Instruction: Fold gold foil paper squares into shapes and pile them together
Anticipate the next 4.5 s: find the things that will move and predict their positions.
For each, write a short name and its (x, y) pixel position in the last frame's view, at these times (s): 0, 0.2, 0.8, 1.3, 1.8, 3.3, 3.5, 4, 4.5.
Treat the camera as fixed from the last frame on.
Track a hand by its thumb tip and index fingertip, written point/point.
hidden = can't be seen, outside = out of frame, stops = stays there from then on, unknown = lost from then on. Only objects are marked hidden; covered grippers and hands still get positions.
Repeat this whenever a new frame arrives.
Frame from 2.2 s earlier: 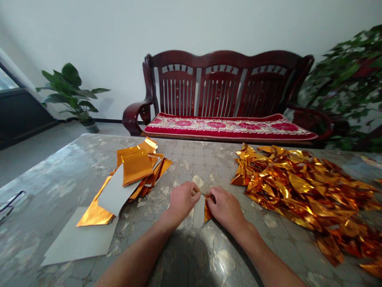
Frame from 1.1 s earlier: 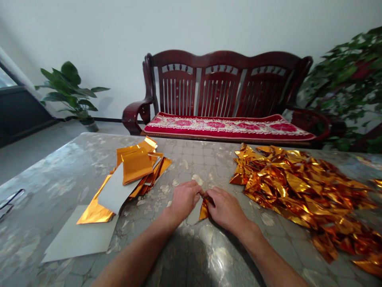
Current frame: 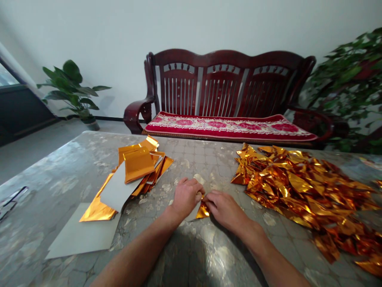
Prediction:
gold foil paper piece: (201, 209) (201, 209) (196, 200) (197, 200) (196, 198) (200, 194) stops
left hand: (199, 192)/(203, 195) (199, 193)/(203, 194) (190, 212)/(194, 206) (193, 199)/(194, 196) (191, 206)/(193, 206) (199, 212)/(202, 206) (199, 212)/(201, 207) (198, 211)/(200, 209) (201, 215)/(203, 200)
right hand: (207, 202)/(205, 208) (208, 203)/(205, 206) (204, 200)/(204, 200) (204, 198)/(205, 200) (206, 199)/(203, 198) (212, 192)/(207, 192) (217, 192)/(210, 193) (214, 195)/(203, 193) (205, 193)/(206, 195)

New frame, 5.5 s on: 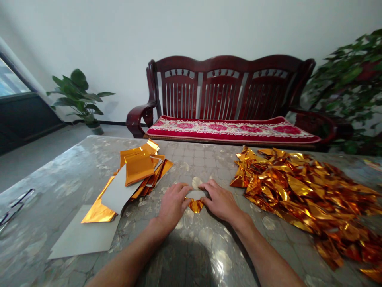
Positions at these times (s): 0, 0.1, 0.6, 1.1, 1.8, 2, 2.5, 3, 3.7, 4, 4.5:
gold foil paper piece: (196, 202) (196, 202) (196, 205) (195, 205) (196, 207) (196, 207) (196, 207) (198, 210) (199, 201) (198, 203) (203, 201)
left hand: (189, 197)/(193, 190) (189, 199)/(189, 188) (190, 202)/(185, 195) (188, 200)/(187, 200) (187, 206)/(186, 207) (185, 208)/(187, 209) (187, 203)/(182, 204) (188, 207)/(184, 206) (194, 200)/(194, 204) (194, 203)/(194, 207) (192, 203)/(195, 208)
right hand: (203, 197)/(200, 188) (203, 198)/(200, 190) (204, 199)/(203, 196) (205, 201)/(204, 200) (205, 202)/(205, 208) (209, 203)/(203, 208) (204, 202)/(207, 204) (206, 203)/(208, 205) (208, 198)/(207, 202) (198, 202)/(201, 206) (213, 190)/(211, 193)

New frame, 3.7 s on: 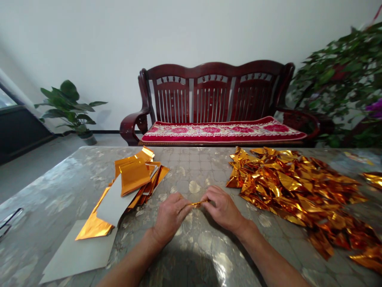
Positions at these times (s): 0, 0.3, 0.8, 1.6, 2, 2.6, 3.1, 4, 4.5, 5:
gold foil paper piece: (196, 205) (195, 207) (200, 204) (192, 198) (192, 204) (192, 209) (192, 209) (191, 196) stops
left hand: (191, 205)/(191, 209) (191, 208)/(191, 212) (189, 208)/(193, 212) (193, 207)/(197, 205) (176, 190)/(182, 193) (188, 196)/(189, 200) (192, 199)/(190, 202) (183, 194)/(179, 197) (185, 196)/(179, 198) (184, 194)/(177, 195)
right hand: (205, 201)/(203, 206) (195, 206)/(198, 210) (209, 193)/(207, 196) (194, 196)/(193, 199) (195, 197)/(191, 202) (193, 199)/(194, 208) (194, 201)/(195, 210) (200, 191)/(200, 190) (203, 191)/(200, 189) (204, 189)/(201, 189)

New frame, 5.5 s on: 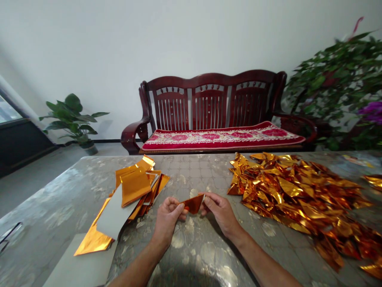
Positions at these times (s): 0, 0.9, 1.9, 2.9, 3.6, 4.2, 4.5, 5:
gold foil paper piece: (193, 204) (193, 206) (190, 205) (191, 208) (191, 208) (192, 209) stops
left hand: (185, 202)/(178, 204) (186, 207)/(182, 209) (183, 203)/(185, 201) (188, 202)/(186, 202) (189, 205)/(188, 202) (191, 205)/(188, 203) (192, 206)/(189, 204) (191, 207)/(190, 206)
right hand: (204, 197)/(198, 196) (205, 198)/(202, 204) (199, 202)/(197, 204) (198, 203)/(194, 206) (198, 203)/(194, 207) (197, 203)/(195, 208) (196, 204)/(194, 209) (195, 205)/(195, 212)

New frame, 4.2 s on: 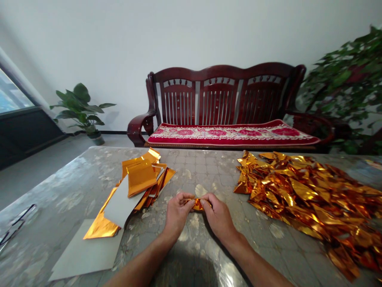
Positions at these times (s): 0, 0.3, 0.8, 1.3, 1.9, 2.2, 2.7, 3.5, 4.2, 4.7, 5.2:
right hand: (203, 199)/(200, 204) (202, 200)/(200, 205) (201, 201)/(200, 208) (202, 198)/(201, 206) (208, 197)/(203, 195) (205, 197)/(201, 198) (205, 199)/(200, 198) (204, 200)/(199, 197) (201, 200)/(198, 199) (202, 202)/(198, 204) (200, 199)/(197, 203)

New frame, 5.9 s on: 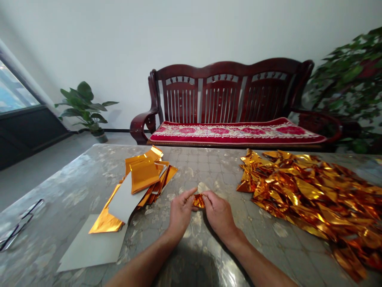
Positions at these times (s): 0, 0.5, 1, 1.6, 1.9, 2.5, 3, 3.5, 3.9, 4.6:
gold foil paper piece: (198, 201) (198, 198) (194, 190) (201, 195) (201, 194) (199, 200) (196, 207) (199, 215) (199, 214) (200, 212)
left hand: (197, 196)/(197, 189) (194, 194)/(197, 191) (193, 189)/(192, 193) (199, 194)/(198, 199) (199, 193)/(197, 201) (199, 195)/(199, 193) (195, 197)/(197, 199) (198, 200)/(198, 204) (198, 201)/(198, 205) (199, 200)/(197, 208)
right hand: (205, 195)/(199, 197) (206, 195)/(201, 191) (216, 189)/(208, 185) (208, 192)/(203, 189) (209, 194)/(205, 187) (203, 199)/(201, 189) (203, 204)/(200, 199) (206, 200)/(202, 203) (203, 202)/(202, 202) (204, 203)/(203, 206)

